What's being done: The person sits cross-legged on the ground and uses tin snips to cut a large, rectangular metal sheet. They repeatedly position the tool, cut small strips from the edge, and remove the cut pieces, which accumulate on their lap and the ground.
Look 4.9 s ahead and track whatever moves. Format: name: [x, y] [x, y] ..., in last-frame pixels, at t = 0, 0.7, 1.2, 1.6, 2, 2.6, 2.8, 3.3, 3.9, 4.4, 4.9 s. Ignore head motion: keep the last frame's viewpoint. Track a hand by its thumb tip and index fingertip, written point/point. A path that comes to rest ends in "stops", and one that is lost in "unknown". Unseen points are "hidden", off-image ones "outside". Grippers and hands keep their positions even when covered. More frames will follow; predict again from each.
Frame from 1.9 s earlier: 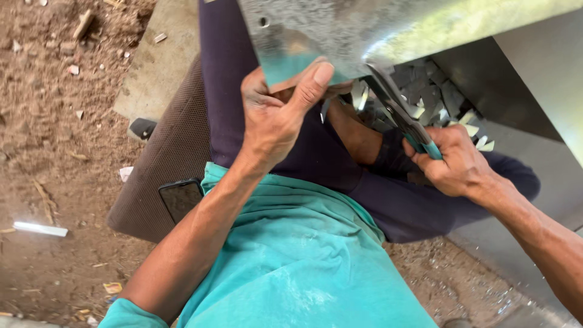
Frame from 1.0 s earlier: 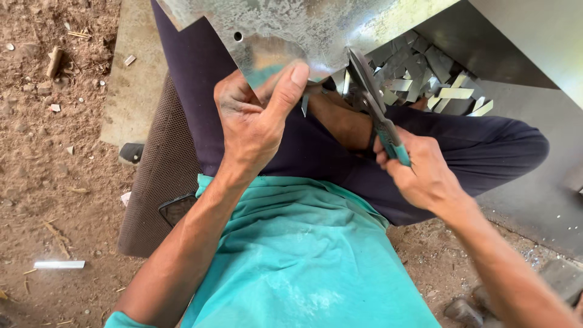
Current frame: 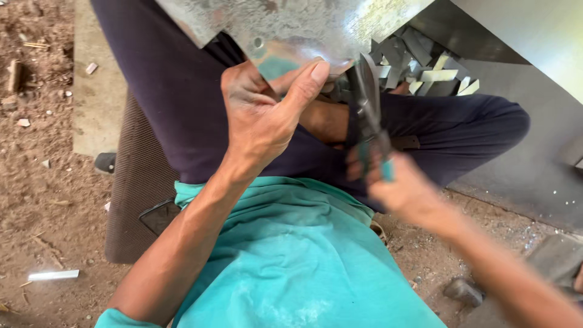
large shiny metal sheet: [296, 32] [323, 30] [323, 40] outside outside outside outside outside outside outside outside
tin snips with teal handles: [371, 123] [391, 115] [352, 138] [363, 179] [351, 203] hidden hidden hidden [338, 182] [430, 223] [430, 223]
left hand: [319, 72]/[307, 87] [314, 81]/[311, 78] [308, 97]/[306, 84] [344, 93]/[322, 69] [355, 110]/[344, 106] [317, 133]/[303, 123] [320, 134]/[302, 118] [306, 176]/[312, 139] outside outside outside
right hand: [376, 184]/[359, 161] [402, 169]/[385, 145] [367, 178]/[355, 166] [375, 219]/[374, 215] [358, 230]/[360, 211] unknown

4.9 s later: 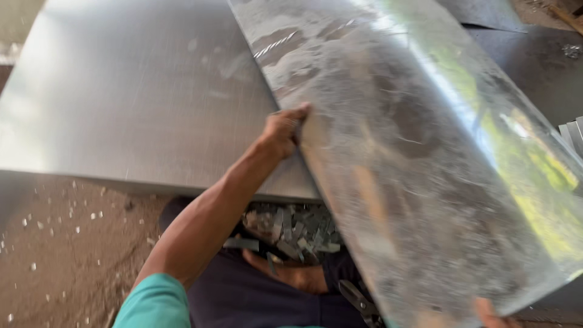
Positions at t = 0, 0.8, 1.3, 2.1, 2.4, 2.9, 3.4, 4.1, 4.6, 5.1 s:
large shiny metal sheet: [410, 150] [328, 142] [318, 181] [323, 204] [325, 205] [342, 205] [358, 216] [361, 222] [356, 226] [365, 231]
small dark metal template: hidden hidden [388, 307] hidden hidden [445, 300] [494, 304] [499, 302] [502, 300] [473, 292]
left hand: [308, 102]/[310, 111] [314, 244]/[312, 257] [400, 237]/[444, 219] [378, 235]/[413, 235] [360, 264]/[389, 250] [383, 286]/[401, 260] [382, 250]/[425, 242] [367, 281]/[433, 240] [364, 285]/[432, 246] [367, 292]/[436, 251]

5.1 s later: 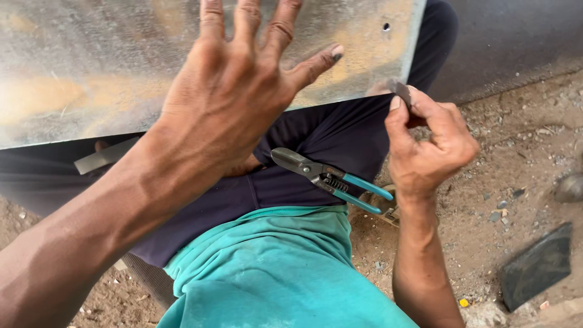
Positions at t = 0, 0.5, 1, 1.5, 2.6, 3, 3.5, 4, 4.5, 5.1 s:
large shiny metal sheet: [191, 59] [160, 67] [228, 22] [57, 95] [76, 73] [89, 37] [120, 50] [132, 52] [119, 58] [39, 28]
tin snips with teal handles: [326, 178] [326, 178] [339, 168] [372, 130] [320, 117] [284, 146] [285, 141] [290, 136] [284, 138] [355, 124]
small dark metal template: [401, 92] [366, 94] [332, 95] stops
left hand: [253, 150]/[338, 47] [265, 135]/[323, 64] [273, 71]/[293, 55] [122, 168]/[132, 154] [124, 136]/[155, 120] [206, 71]/[227, 55] [236, 83]/[236, 60] [242, 96]/[247, 89] [236, 113]/[244, 102] [281, 169]/[270, 177]
right hand: [399, 96]/[408, 87] [400, 121]/[414, 105] [354, 203]/[359, 188] [364, 194]/[358, 182] [337, 200]/[320, 174] [266, 217]/[247, 174] [266, 204]/[250, 164] [264, 197]/[255, 184] [255, 191]/[257, 191] [362, 170]/[360, 170]

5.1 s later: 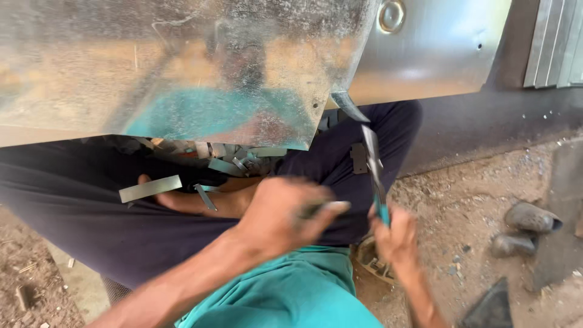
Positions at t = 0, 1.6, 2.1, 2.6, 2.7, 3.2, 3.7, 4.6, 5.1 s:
large shiny metal sheet: [182, 71] outside outside outside outside [191, 10] [210, 33] [266, 62] [267, 66]
tin snips with teal handles: [376, 178] hidden hidden hidden hidden [345, 215] [334, 210] [391, 200] [386, 163]
left hand: [336, 202]/[323, 208] outside unknown
right hand: [376, 217]/[373, 217] [355, 46]/[349, 62] outside/[314, 10] [348, 59]/[344, 61] [379, 69]/[375, 70] [418, 114]/[413, 111] [352, 242]/[362, 220] [358, 232]/[351, 215] [354, 209]/[345, 186]

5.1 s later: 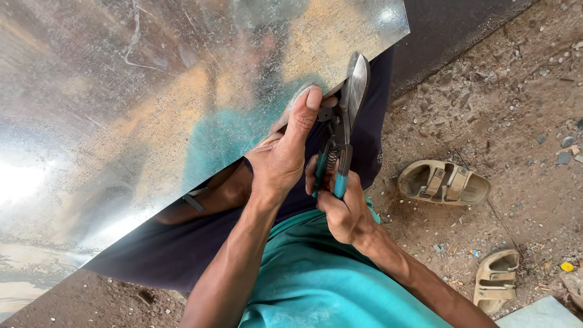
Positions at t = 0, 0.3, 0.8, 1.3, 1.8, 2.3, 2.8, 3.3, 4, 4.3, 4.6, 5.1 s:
large shiny metal sheet: [159, 105] [160, 109] [118, 165] [145, 162] [151, 174] [148, 172] [160, 161] [113, 176] [126, 170] [112, 180] [126, 174] [128, 173]
tin snips with teal handles: [343, 132] [343, 131] [372, 154] [298, 121] [285, 112] [272, 126] [324, 168] [319, 174] [300, 159] [327, 170] [321, 161] [314, 154]
left hand: [312, 107]/[314, 91] [312, 102]/[311, 89] [193, 192]/[194, 179] [188, 194]/[176, 182] [184, 193]/[161, 175] [183, 197]/[174, 178] [208, 187]/[209, 181] [230, 161]/[240, 144] [252, 143]/[246, 123] [226, 177]/[237, 156] [213, 161]/[225, 146] [213, 160]/[223, 143]
right hand: [326, 199]/[309, 178] [321, 195]/[309, 191] [419, 185]/[390, 166] [379, 125]/[349, 104] [362, 96]/[352, 94] [342, 113]/[340, 109] [380, 194]/[365, 182] [344, 235]/[316, 207] [313, 214]/[298, 206] [344, 222]/[326, 201] [355, 218]/[333, 196] [355, 198]/[340, 184]

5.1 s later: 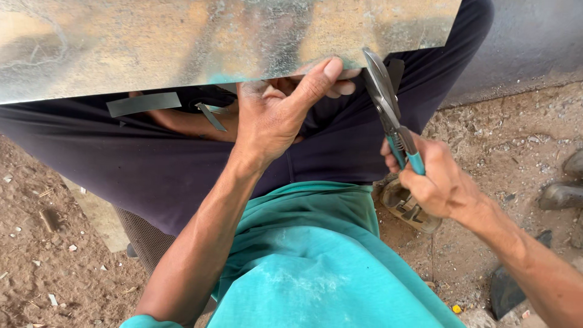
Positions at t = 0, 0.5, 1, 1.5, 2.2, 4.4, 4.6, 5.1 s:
large shiny metal sheet: [214, 41] [209, 38] [190, 38] [204, 42] [191, 34] [171, 29] [158, 23] [138, 44]
tin snips with teal handles: [392, 117] [362, 125] [367, 108] [401, 107] [350, 114] [375, 132] [346, 146] [347, 134]
left hand: [330, 70]/[336, 58] [342, 62]/[344, 40] [348, 58]/[346, 38] [330, 58]/[339, 52] [355, 52]/[348, 29] [82, 124]/[75, 84] outside [162, 107]/[151, 76]
right hand: [406, 173]/[390, 157] [336, 203]/[324, 164] [343, 163]/[339, 157] [422, 165]/[407, 145] [320, 191]/[307, 160] [378, 200]/[361, 184] [364, 206]/[352, 200] [369, 182]/[349, 167]

